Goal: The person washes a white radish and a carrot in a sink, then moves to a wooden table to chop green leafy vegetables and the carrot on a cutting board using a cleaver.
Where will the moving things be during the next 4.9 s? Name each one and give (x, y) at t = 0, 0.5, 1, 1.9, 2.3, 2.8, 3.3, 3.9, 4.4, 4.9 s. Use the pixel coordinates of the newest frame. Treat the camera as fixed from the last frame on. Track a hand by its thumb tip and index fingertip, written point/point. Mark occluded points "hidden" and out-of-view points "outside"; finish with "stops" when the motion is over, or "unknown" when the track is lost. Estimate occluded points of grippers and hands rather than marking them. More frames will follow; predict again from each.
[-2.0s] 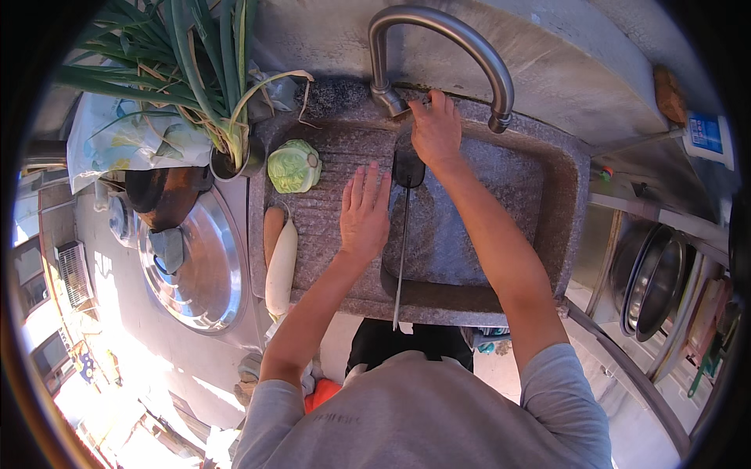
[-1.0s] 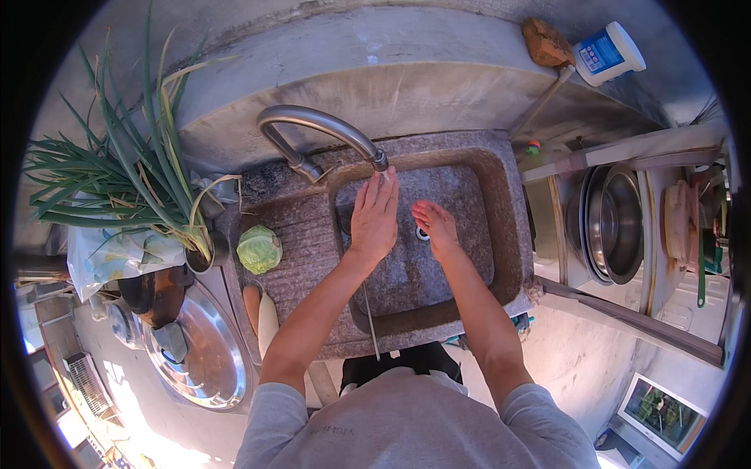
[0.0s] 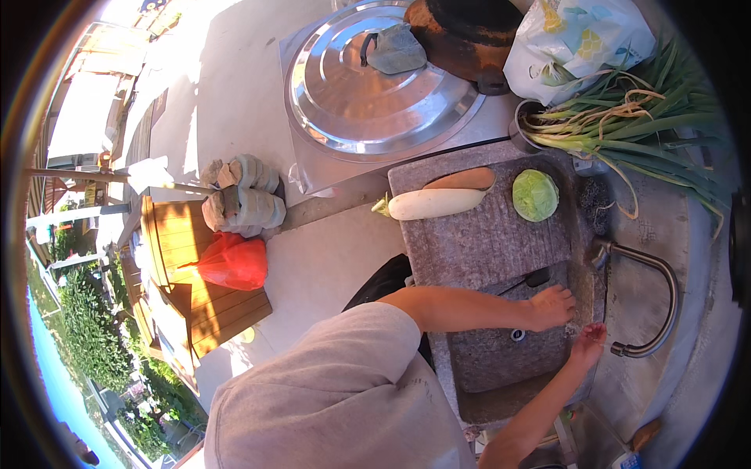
white radish: (437, 203) (426, 201) (516, 302) (579, 353) (572, 350) (574, 349) (577, 347) (579, 333) (592, 341) (585, 353)
left hand: (555, 320)/(565, 314) (457, 203)/(464, 192) (528, 314)/(543, 297) (606, 295)/(596, 295) (596, 319)/(594, 304) (604, 308)/(594, 326) (601, 302)/(592, 317) (579, 301)/(592, 289) (581, 322)/(595, 321) (565, 324)/(564, 329)
right hand: (605, 328)/(602, 326) (607, 332)/(596, 338) (571, 314)/(569, 300) (565, 418)/(576, 378) (561, 354)/(568, 352) (554, 356)/(562, 350) (562, 345)/(576, 351) (603, 335)/(599, 319) (607, 335)/(607, 330) (604, 364)/(604, 352)

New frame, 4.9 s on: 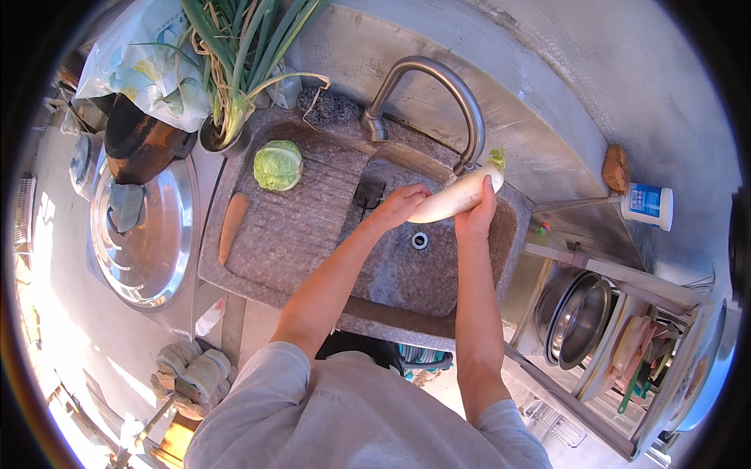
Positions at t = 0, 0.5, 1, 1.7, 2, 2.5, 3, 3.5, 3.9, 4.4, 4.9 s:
white radish: (458, 197) (327, 228) (273, 259) (260, 236) (247, 234) (250, 229) stops
carrot: (232, 225) (232, 225) (231, 236) (387, 198) (419, 189) (433, 192) (418, 191) (418, 196) (406, 198) (411, 202) (400, 217)
small brownish scouring pad: (483, 338) (483, 338) (483, 338) (483, 338) (483, 338) (483, 338) (483, 338) (483, 338) (483, 338) (482, 307) hidden
small pale green stalk piece: hidden hidden hidden hidden hidden (386, 201) (327, 219) (275, 236) stops
left hand: (422, 198)/(428, 200) (321, 263)/(310, 236) (272, 284)/(254, 256) (255, 258)/(239, 235) (279, 234)/(292, 221) (382, 192)/(393, 186) (281, 244)/(293, 229) (410, 199)/(431, 173) (423, 207)/(416, 196) (416, 176)/(425, 197) (399, 187)/(411, 200)
right hand: (490, 179)/(482, 171) (371, 211)/(353, 218) (241, 217)/(231, 212) (378, 213)/(384, 204) (422, 193)/(412, 186) (442, 187)/(424, 193) (414, 196)/(418, 183) (421, 191)/(412, 197) (452, 242)/(460, 232) (471, 311)/(488, 301) (414, 165)/(412, 162)

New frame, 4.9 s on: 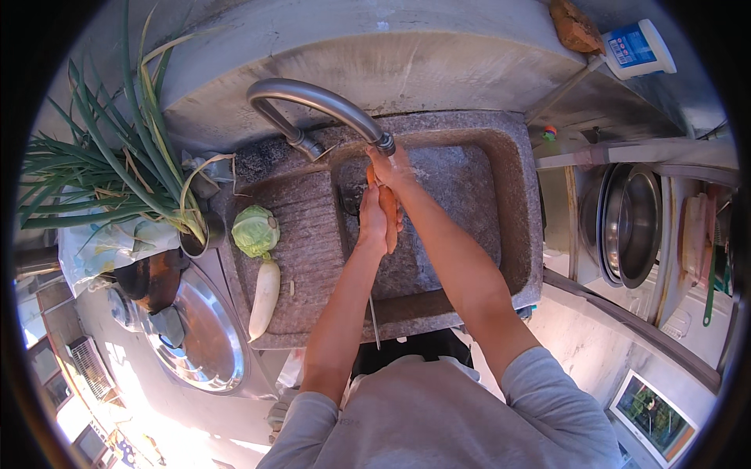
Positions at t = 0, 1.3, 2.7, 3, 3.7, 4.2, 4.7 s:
carrot: (386, 211) (385, 211) (404, 216) (376, 189) (382, 191) (389, 205) (386, 189)
left hand: (369, 183)/(388, 187) (366, 178)/(393, 185) (385, 190)/(400, 187) (354, 178)/(373, 175) (362, 180)/(383, 195) (362, 187)/(372, 176) (398, 216)/(376, 176)
right hand: (368, 155)/(367, 151) (378, 187)/(380, 160) (388, 159)/(396, 144) (367, 188)/(366, 169) (376, 184)/(370, 167) (390, 142)/(388, 144) (382, 189)/(378, 168)

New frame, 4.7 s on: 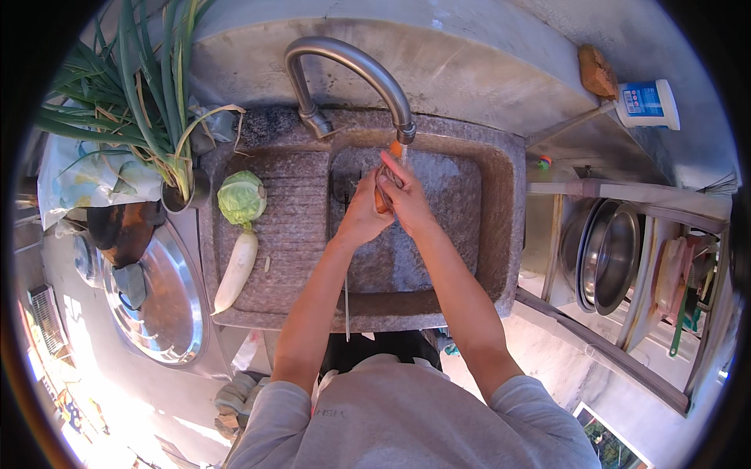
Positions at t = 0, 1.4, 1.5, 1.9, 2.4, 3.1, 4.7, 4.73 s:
carrot: (387, 179) (374, 164) (374, 163) (388, 192) (373, 165) (371, 147) (392, 202) (394, 203)
small brownish scouring pad: (388, 178) (377, 200) (375, 195) (411, 129) (382, 194) (416, 200) (392, 155) (394, 156)
left hand: (393, 209)/(379, 165) (360, 169)/(377, 166) (359, 169)/(375, 166) (372, 185)/(396, 194) (362, 166)/(378, 160) (353, 144)/(381, 136) (380, 183)/(403, 189) (383, 185)/(403, 191)
right hand: (383, 178)/(383, 158) (374, 206)/(372, 181) (371, 194)/(370, 169) (405, 128)/(404, 121) (379, 186)/(381, 169) (423, 192)/(422, 177) (384, 158)/(387, 140) (384, 158)/(387, 142)

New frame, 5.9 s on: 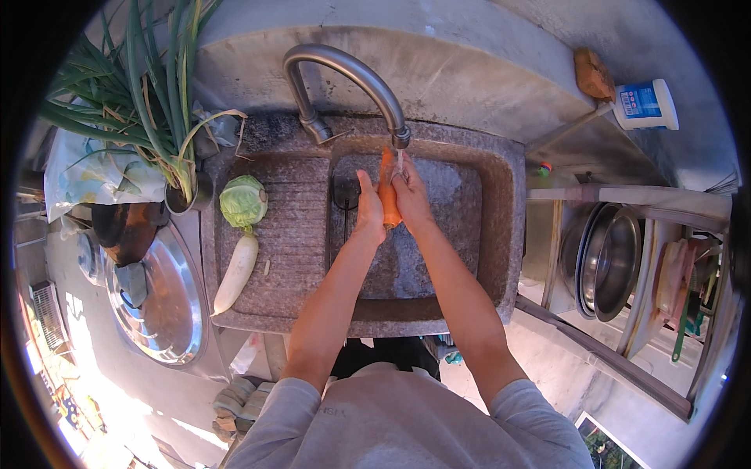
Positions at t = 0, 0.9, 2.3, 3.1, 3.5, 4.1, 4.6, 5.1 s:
white radish: (237, 273) (237, 273) (237, 273) (237, 273) (237, 273) (242, 267) (231, 271) (225, 294)
carrot: (390, 192) (392, 205) (370, 185) (362, 220) (290, 252) (259, 281) (244, 301) (243, 325)
small brownish scouring pad: (400, 171) (399, 156) (406, 164) (485, 273) hidden hidden hidden hidden
left hand: (356, 169)/(392, 176) (370, 186)/(405, 197) (384, 180)/(375, 167) (362, 182)/(364, 193) (299, 264)/(285, 251) (264, 293)/(258, 276) (251, 311)/(247, 291) (252, 333)/(244, 316)
right hand: (390, 178)/(387, 169) (388, 156)/(388, 149) (396, 153)/(396, 147) (481, 272)/(482, 271) (501, 311)/(514, 289) (491, 298)/(504, 278) (399, 151)/(390, 151) (350, 138)/(357, 136)

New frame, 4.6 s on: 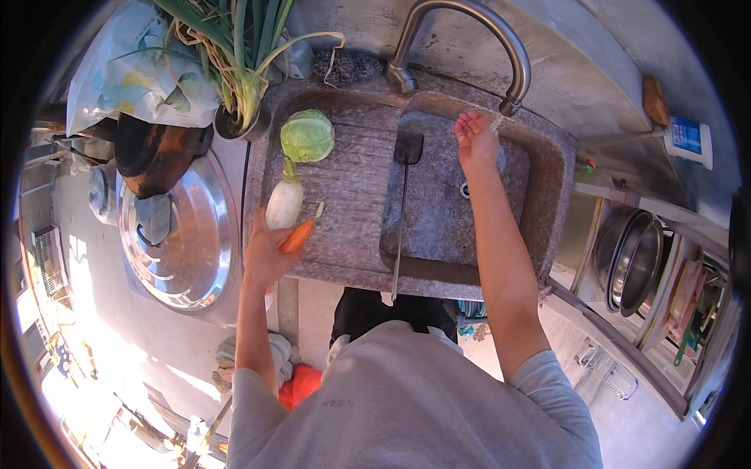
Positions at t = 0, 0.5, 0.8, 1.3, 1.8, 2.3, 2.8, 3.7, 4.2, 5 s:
white radish: (283, 209) (271, 234) (269, 239) (250, 238) (243, 240) (267, 222) (459, 299) (455, 446) outside outside
carrot: (292, 243) (287, 269) (288, 272) (275, 276) (271, 279) (278, 272) (406, 310) (449, 433) outside outside
green cabbage: (306, 136) (306, 136) (306, 136) (306, 136) (303, 137) (357, 204) (425, 412) outside outside (266, 468)
small pale green stalk piece: (319, 210) (319, 210) (319, 210) (315, 208) (303, 106) hidden hidden outside stops
left hand: (300, 255)/(298, 233) (297, 279)/(290, 259) (299, 282)/(291, 262) (289, 273)/(276, 253) (284, 271)/(271, 254) (287, 268)/(282, 249) (426, 320)/(437, 306) (441, 438)/(446, 433) outside outside
right hand: (472, 118)/(462, 116) (426, 95)/(433, 95) (425, 92)/(432, 89) (325, 206)/(319, 200) (296, 156)/(307, 111) (356, 206)/(370, 176) (423, 419)/(438, 410) outside outside outside/(255, 464)

